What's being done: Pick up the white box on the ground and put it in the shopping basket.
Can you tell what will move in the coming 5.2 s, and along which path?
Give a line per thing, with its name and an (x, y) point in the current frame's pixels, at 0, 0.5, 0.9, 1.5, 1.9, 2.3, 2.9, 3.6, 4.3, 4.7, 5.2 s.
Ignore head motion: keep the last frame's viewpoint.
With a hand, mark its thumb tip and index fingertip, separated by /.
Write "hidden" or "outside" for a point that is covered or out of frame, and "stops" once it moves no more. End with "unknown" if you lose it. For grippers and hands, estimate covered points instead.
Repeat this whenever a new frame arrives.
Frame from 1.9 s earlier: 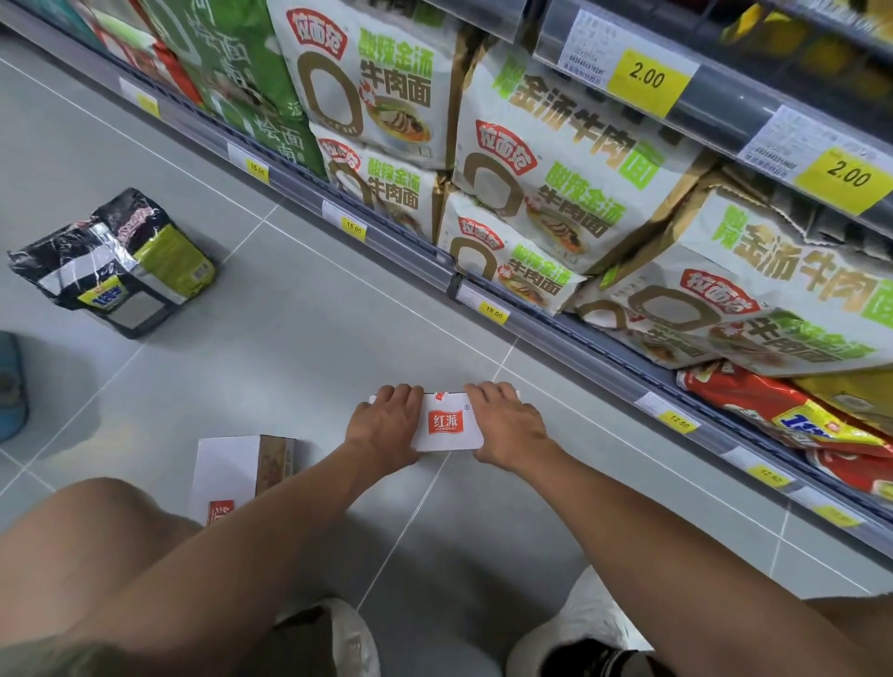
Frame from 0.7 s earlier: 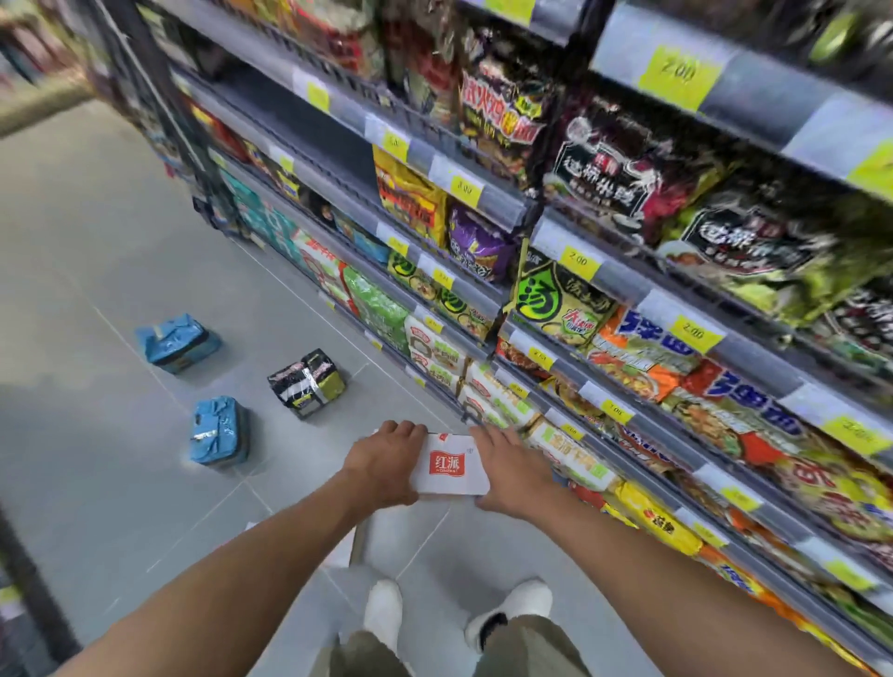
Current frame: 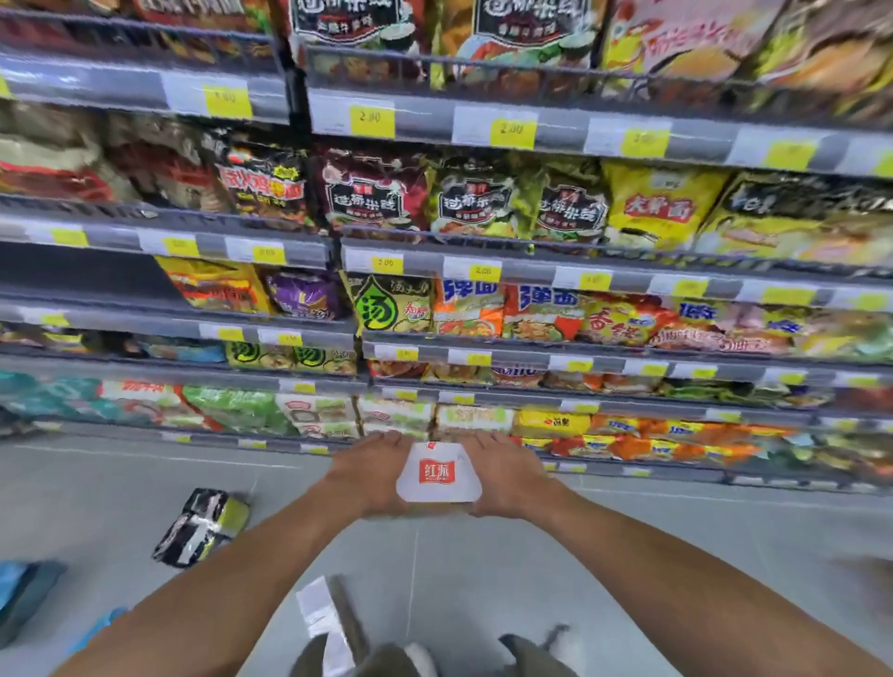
white box with red logo: (438, 473) (635, 547) outside outside outside outside outside outside outside outside outside
left hand: (422, 501)/(411, 434) (608, 563)/(617, 501) outside outside outside outside outside outside outside outside outside
right hand: (464, 509)/(462, 432) (649, 597)/(669, 518) outside outside outside outside outside outside outside outside outside

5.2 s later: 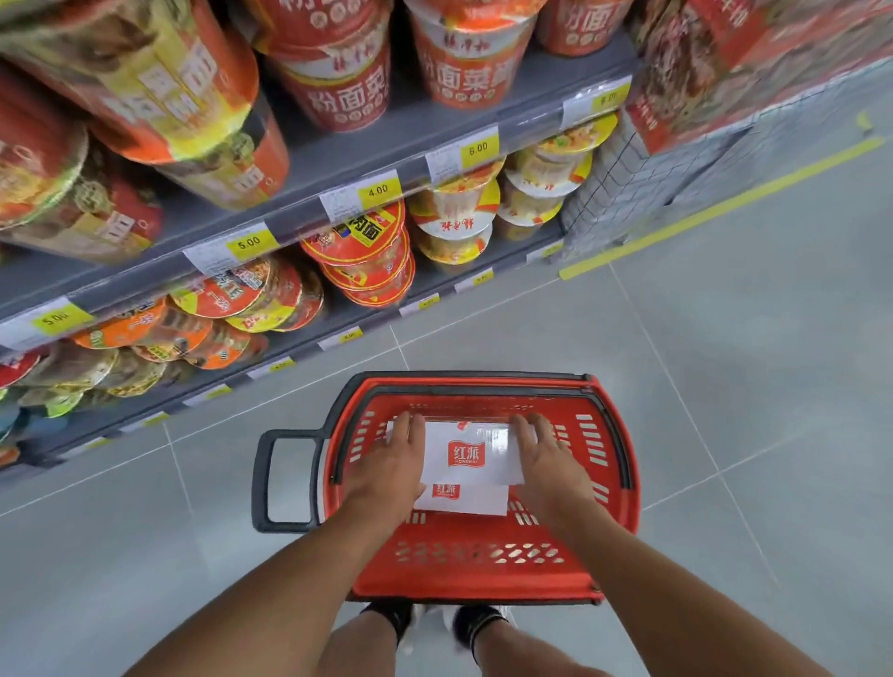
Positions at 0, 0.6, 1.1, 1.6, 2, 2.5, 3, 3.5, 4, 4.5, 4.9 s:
left hand: (423, 477)/(414, 405) (415, 468)/(419, 397) (405, 484)/(411, 390) (343, 646)/(334, 396) unknown
right hand: (528, 476)/(517, 408) (516, 472)/(506, 406) (516, 495)/(520, 404) outside/(583, 437) unknown

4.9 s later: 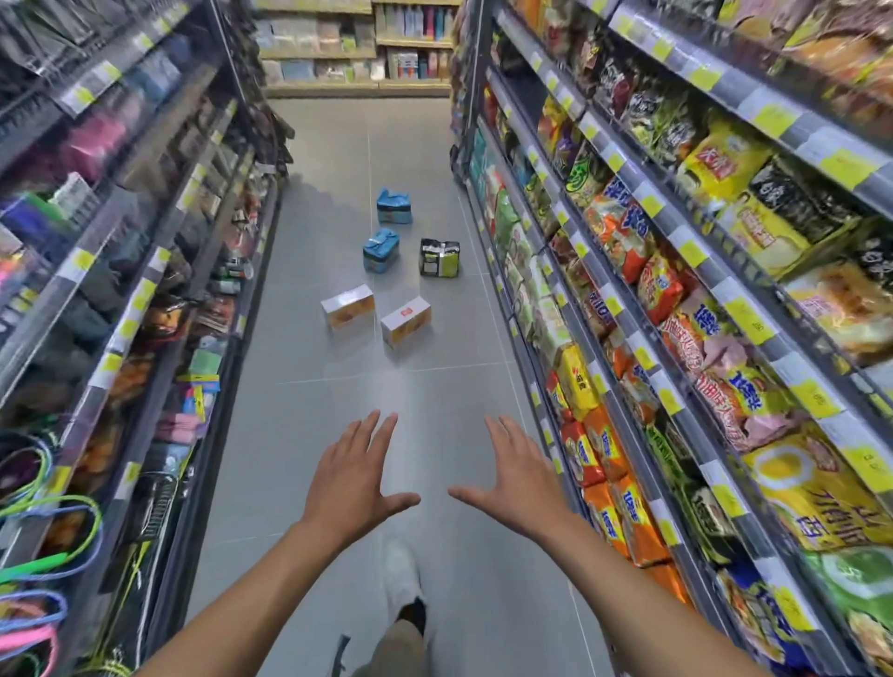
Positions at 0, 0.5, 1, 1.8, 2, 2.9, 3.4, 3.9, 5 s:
white box with red logo: (406, 320) (406, 320) (406, 320) (406, 320) (406, 320) (406, 320) (406, 320) (408, 320) (400, 223)
left hand: (422, 492)/(388, 409) (396, 344)/(369, 291) (419, 260)/(395, 220) (399, 202)/(374, 176) (387, 196)/(363, 171) (389, 247)/(368, 232) (406, 302)/(388, 288) (406, 320)/(394, 311) (391, 219)/(380, 209)
right hand: (450, 482)/(492, 411) (430, 326)/(463, 283) (443, 247)/(467, 217) (421, 191)/(428, 168) (409, 182)/(414, 159) (410, 235)/(400, 222) (418, 294)/(404, 277) (416, 316)/(405, 302) (415, 217)/(399, 202)

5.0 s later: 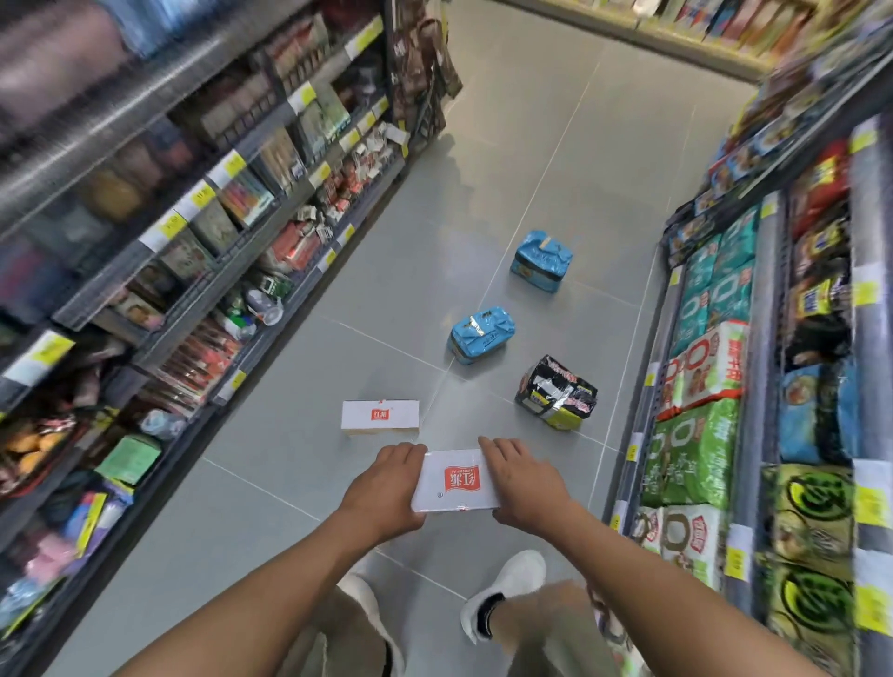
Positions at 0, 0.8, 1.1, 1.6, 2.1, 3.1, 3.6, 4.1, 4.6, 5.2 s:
white box with red logo: (459, 480) (281, 465) (61, 668) outside hidden hidden hidden hidden hidden hidden
left hand: (427, 509)/(426, 453) (232, 546)/(200, 470) outside unknown
right hand: (491, 505)/(483, 436) (340, 479)/(286, 402) (133, 640)/(18, 600) outside unknown

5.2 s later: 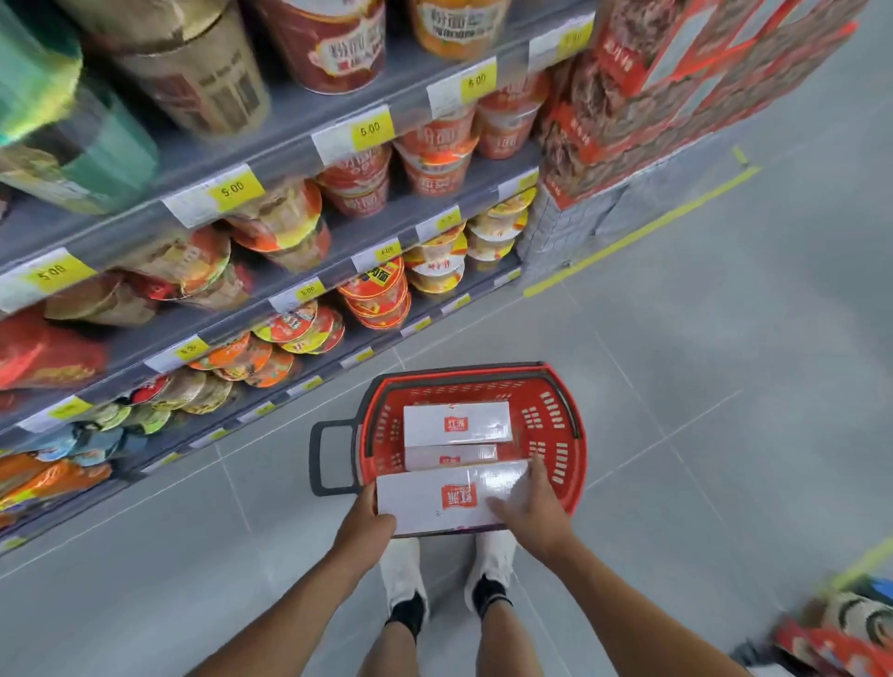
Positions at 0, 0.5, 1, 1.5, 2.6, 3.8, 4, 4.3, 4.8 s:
white box with red logo: (456, 497) (459, 471) (453, 460) (443, 467) (443, 467) hidden hidden hidden hidden
left hand: (391, 525)/(400, 479) (410, 486)/(405, 451) (417, 469)/(398, 440) (429, 475)/(400, 403) outside unknown
right hand: (490, 505)/(515, 455) (497, 472)/(501, 452) (472, 467)/(486, 447) (467, 456)/(505, 398) outside unknown

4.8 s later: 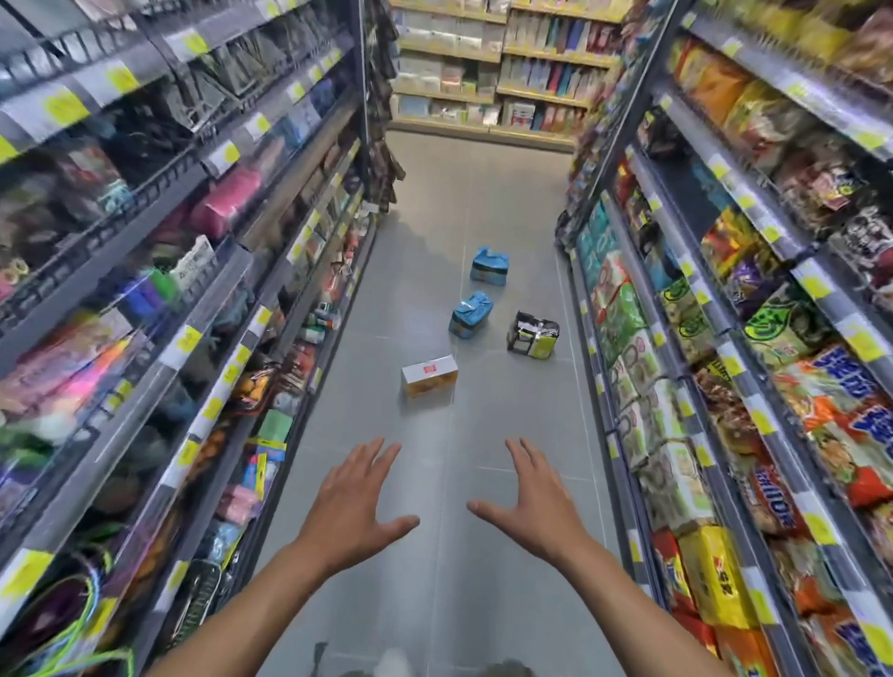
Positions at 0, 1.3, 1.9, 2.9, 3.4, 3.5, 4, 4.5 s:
white box with red logo: (430, 374) (430, 374) (430, 374) (430, 374) (429, 372) (430, 370) (430, 336) (453, 261)
left hand: (415, 514)/(394, 440) (414, 262)/(397, 234) (418, 259)/(403, 237) (429, 380)/(419, 358) (427, 378)/(419, 364) (428, 375)/(419, 362) (425, 342)/(418, 324) (446, 264)/(441, 247)
right hand: (472, 500)/(512, 435) (447, 251)/(463, 231) (444, 256)/(452, 242) (440, 376)/(430, 351) (437, 374)/(433, 358) (437, 371)/(434, 356) (441, 339)/(436, 321) (467, 264)/(461, 245)

